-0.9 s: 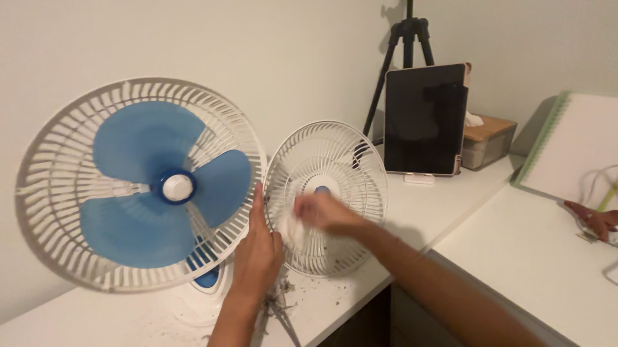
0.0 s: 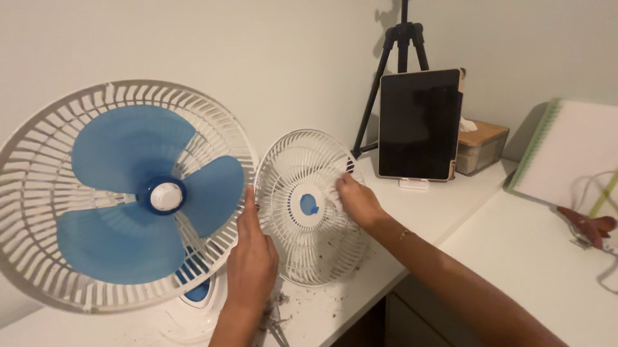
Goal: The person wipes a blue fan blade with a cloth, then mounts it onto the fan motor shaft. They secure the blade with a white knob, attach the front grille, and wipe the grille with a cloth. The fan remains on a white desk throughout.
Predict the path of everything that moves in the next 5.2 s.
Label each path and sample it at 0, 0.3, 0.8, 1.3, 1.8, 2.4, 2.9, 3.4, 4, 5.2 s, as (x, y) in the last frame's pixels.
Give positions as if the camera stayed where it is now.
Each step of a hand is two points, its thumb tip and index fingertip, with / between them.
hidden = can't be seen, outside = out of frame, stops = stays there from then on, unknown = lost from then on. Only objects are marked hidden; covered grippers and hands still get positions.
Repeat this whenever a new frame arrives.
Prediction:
white fan grille with blue center: (309, 205) (304, 203) (332, 188) (363, 158) (348, 166) (346, 171) (348, 171) (324, 177) (336, 172) (303, 95)
small white cloth: (335, 196) (303, 135) (351, 170) (421, 137) (428, 186) (296, 190) (304, 116) (343, 91) hidden (341, 206)
left hand: (263, 234)/(245, 184) (262, 240)/(247, 189) (289, 225)/(287, 178) (343, 219)/(295, 181) (267, 193)/(289, 201) (279, 180)/(293, 181) (281, 186)/(295, 187) (279, 186)/(297, 198) (279, 194)/(292, 211) (210, 162)/(244, 168)
right hand: (342, 190)/(341, 186) (311, 142)/(306, 134) (367, 143)/(348, 146) (439, 116)/(419, 110) (441, 171)/(430, 168) (324, 193)/(306, 186) (284, 176)/(274, 152) (355, 117)/(344, 103) (375, 120)/(363, 119) (350, 215)/(335, 203)

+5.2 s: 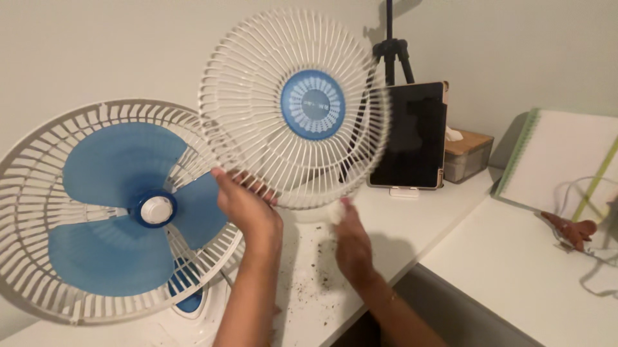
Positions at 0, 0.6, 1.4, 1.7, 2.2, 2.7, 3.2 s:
white fan grille with blue center: (299, 108) (293, 174) (298, 181) (287, 187) (343, 188) (355, 207) (337, 218)
small white cloth: (335, 212) (352, 146) (360, 187) (334, 243) hidden hidden hidden
left hand: (211, 170)/(243, 176) (211, 224)/(244, 218) (229, 219)/(254, 226) (222, 230)/(247, 228) (374, 272)/(337, 273) (371, 303)/(345, 277) (359, 235)/(326, 212)
right hand: (345, 221)/(330, 210) (365, 138)/(360, 114) (351, 196)/(352, 190) (364, 199)/(371, 182) (366, 208)/(355, 194) (372, 211)/(360, 199) (352, 214)/(339, 206)

